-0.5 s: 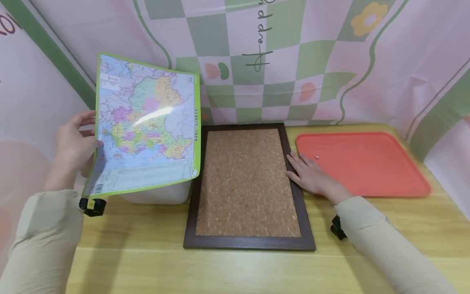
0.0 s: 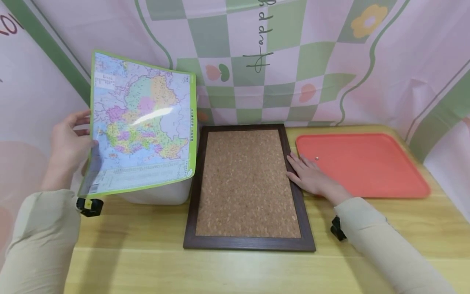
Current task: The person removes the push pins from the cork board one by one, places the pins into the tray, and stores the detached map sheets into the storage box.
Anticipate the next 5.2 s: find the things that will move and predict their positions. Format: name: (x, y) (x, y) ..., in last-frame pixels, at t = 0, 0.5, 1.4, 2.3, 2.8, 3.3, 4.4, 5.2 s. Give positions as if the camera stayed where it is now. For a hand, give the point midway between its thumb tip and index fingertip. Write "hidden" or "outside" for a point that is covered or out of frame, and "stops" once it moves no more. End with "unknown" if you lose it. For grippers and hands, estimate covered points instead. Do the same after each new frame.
green-bordered laminated map sheet: (142, 127) (143, 127) (137, 128) (137, 132) (139, 134) (141, 131) (141, 129) (144, 138)
left hand: (102, 125) (101, 125) (93, 127) (95, 127) (96, 125) (97, 120) (97, 111) (113, 120)

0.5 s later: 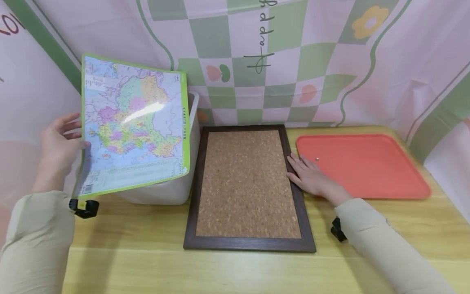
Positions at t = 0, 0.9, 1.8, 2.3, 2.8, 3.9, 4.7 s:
green-bordered laminated map sheet: (135, 127) (129, 128) (130, 132) (132, 134) (134, 131) (134, 129) (137, 138)
left hand: (93, 126) (85, 128) (87, 128) (88, 126) (88, 121) (89, 112) (105, 121)

